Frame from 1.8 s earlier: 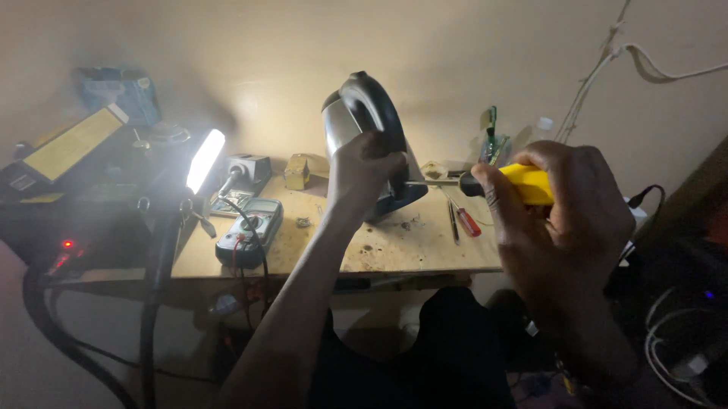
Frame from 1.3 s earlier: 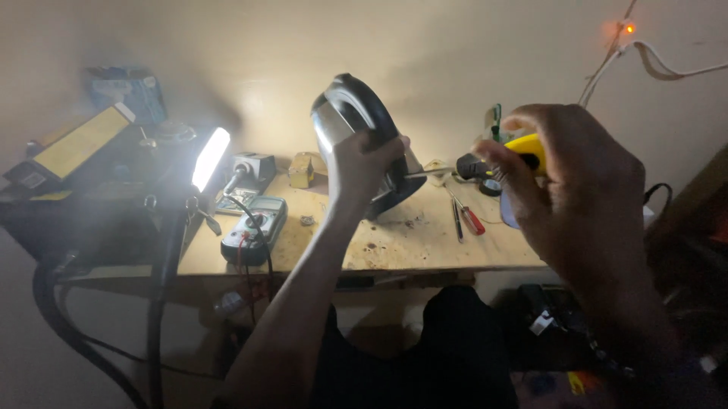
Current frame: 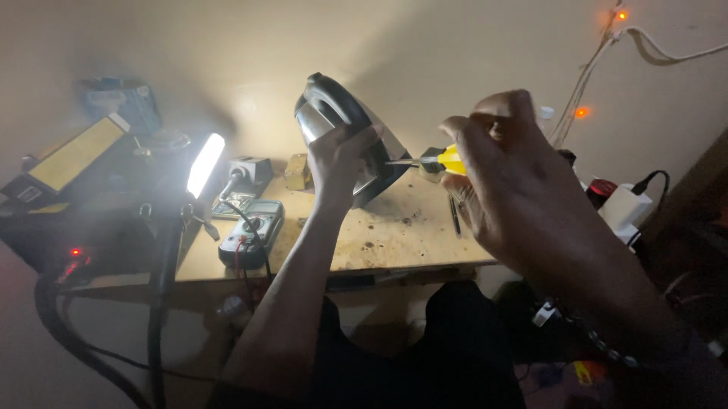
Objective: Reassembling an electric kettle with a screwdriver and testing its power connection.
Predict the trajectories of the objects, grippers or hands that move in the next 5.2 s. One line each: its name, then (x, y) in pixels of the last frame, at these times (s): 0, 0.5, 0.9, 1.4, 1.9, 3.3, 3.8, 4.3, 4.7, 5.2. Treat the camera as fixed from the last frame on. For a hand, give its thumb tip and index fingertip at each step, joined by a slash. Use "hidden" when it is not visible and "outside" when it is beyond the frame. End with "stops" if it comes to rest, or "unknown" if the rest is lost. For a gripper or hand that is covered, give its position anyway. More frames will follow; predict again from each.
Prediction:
stainless steel electric kettle: (349, 139) (353, 137) (357, 139) (356, 135) (355, 136) (377, 144) (375, 158) (377, 164) (375, 161) (370, 160)
yellow and black screwdriver: (445, 160) (443, 166) (463, 163) (461, 167) (453, 164) (559, 212) (536, 212) (536, 209) (551, 217) (551, 217)
left hand: (374, 131)/(371, 135) (386, 137)/(378, 134) (387, 136)/(384, 138) (390, 137)/(387, 138) (393, 136)/(386, 135) (368, 163)/(370, 151) (368, 168)/(363, 164) (362, 162)/(361, 175) (364, 177)/(365, 183) (364, 187)/(358, 192)
right hand: (441, 185)/(453, 127) (443, 180)/(464, 142) (456, 184)/(475, 131) (459, 192)/(465, 146) (457, 150)/(472, 137) (558, 221)/(561, 212) (530, 221)/(533, 215) (497, 213)/(494, 210) (476, 212)/(475, 208) (480, 209)/(481, 209)

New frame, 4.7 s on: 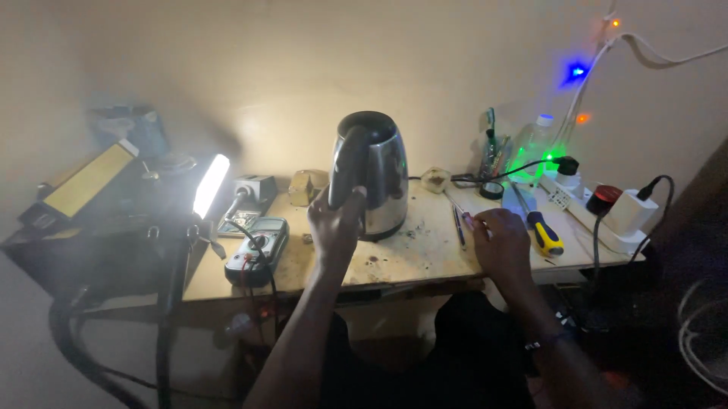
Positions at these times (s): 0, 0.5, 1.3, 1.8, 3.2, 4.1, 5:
round black kettle power base with cord: hidden hidden hidden hidden (542, 137) (412, 160) (435, 187)
left hand: (361, 192)/(362, 198) (362, 201)/(357, 206) (422, 223)/(424, 233) (450, 206)/(450, 209) (460, 205)/(452, 202) (422, 187)/(421, 193) (426, 227)/(414, 187)
right hand: (475, 222)/(475, 218) (479, 218)/(480, 218) (564, 200)/(553, 210) (576, 229)/(589, 226) (564, 76)/(551, 74) (505, 175)/(515, 140) (532, 205)/(528, 199)

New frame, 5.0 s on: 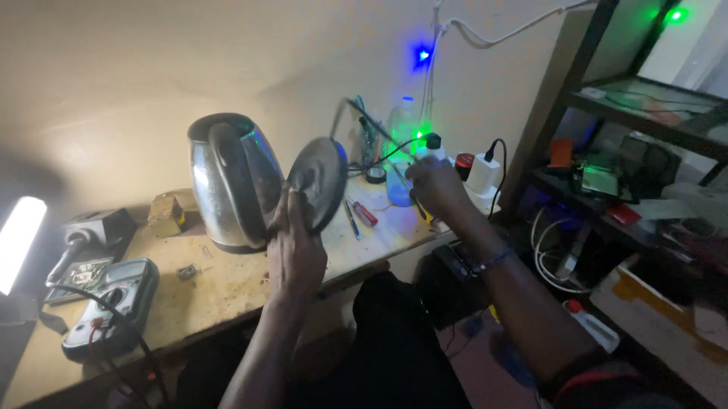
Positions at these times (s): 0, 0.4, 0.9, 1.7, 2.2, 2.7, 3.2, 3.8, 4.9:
round black kettle power base with cord: (317, 184) (328, 211) (331, 224) stops
red and black plug adapter: (463, 166) (463, 166) (459, 171) (460, 171) (460, 172) (460, 171) (459, 172) (461, 171) (419, 169)
left hand: (314, 227)/(292, 188) (308, 246)/(326, 201) (322, 252)/(338, 217) (322, 246)/(339, 215) (322, 247)/(341, 214) (323, 248)/(340, 215) (323, 252)/(340, 218) (326, 249)/(341, 217) (348, 245)/(337, 215)
right hand: (411, 183)/(406, 178) (427, 193)/(408, 168) (450, 150)/(446, 145) (445, 167)/(448, 161) (446, 181)/(449, 169) (458, 173)/(458, 169) (445, 178)/(444, 166) (456, 183)/(458, 168) (441, 211)/(417, 188)

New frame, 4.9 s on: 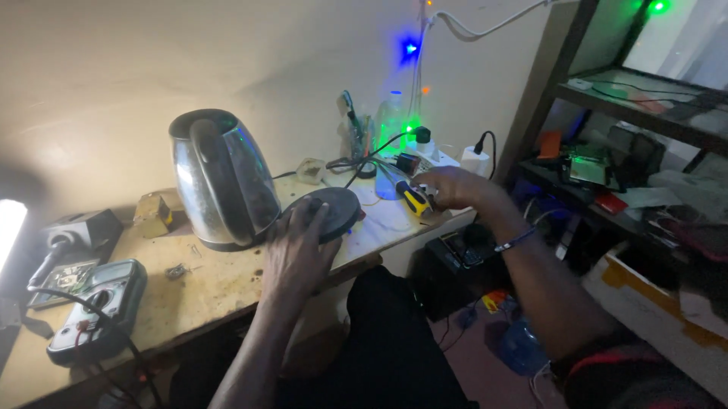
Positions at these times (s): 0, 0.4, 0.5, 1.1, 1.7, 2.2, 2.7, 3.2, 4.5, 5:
round black kettle power base with cord: (323, 214) (323, 215) (323, 216) (322, 208) (323, 199) (323, 201) (323, 201) (321, 201) (325, 204) (321, 198)
left hand: (339, 239)/(328, 209) (334, 239)/(329, 210) (337, 240)/(328, 211) (332, 231)/(324, 216) (327, 220)/(311, 214) (328, 223)/(312, 216) (326, 226)/(313, 217) (327, 227)/(313, 217) (322, 230)/(318, 223) (323, 224)/(310, 214)
right hand: (432, 202)/(408, 181) (437, 156)/(434, 140) (444, 156)/(437, 143) (447, 172)/(445, 151) (444, 159)/(438, 149) (442, 153)/(446, 150) (451, 164)/(451, 155) (445, 166)/(450, 154) (450, 151)/(449, 147) (443, 155)/(450, 146)

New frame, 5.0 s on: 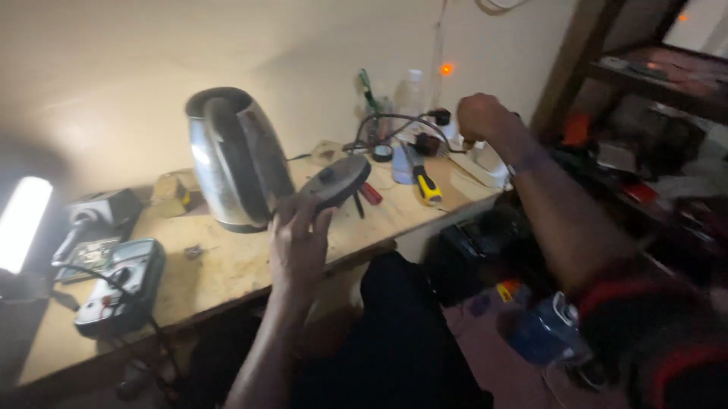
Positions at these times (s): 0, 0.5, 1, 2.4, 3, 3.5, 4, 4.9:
stainless steel electric kettle: (238, 160) (238, 160) (238, 160) (239, 168) (211, 150) (310, 120) (335, 144) (336, 144)
round black kettle power base with cord: (333, 184) (347, 182) (338, 198) (309, 233) stops
small red-handled screwdriver: (370, 193) (391, 183) (409, 175) (415, 177) stops
thin dark blue pen: (358, 204) (378, 191) (394, 179) (403, 188) stops
left hand: (334, 210)/(320, 200) (336, 209)/(324, 199) (339, 230)/(342, 217) (358, 255)/(348, 254) (333, 244)/(336, 249) (289, 240)/(305, 232) (266, 236)/(283, 221) (262, 236)/(276, 223)
right hand: (460, 139)/(467, 130) (366, 204)/(364, 195) (403, 184)/(404, 186) (192, 191)/(204, 143) (230, 120)/(235, 120) (360, 32)/(360, 68) (386, 79)/(390, 106) (390, 90)/(391, 112)

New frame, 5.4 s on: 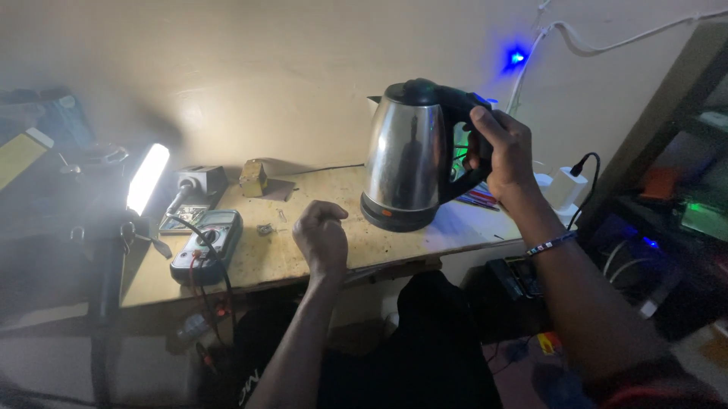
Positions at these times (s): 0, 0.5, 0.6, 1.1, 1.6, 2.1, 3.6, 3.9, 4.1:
right hand: (474, 108)/(473, 131) (465, 116)/(461, 133) (464, 115)/(460, 130) (466, 126)/(487, 98) (464, 139)/(470, 98) (469, 136)/(466, 95) (474, 139)/(469, 98) stops

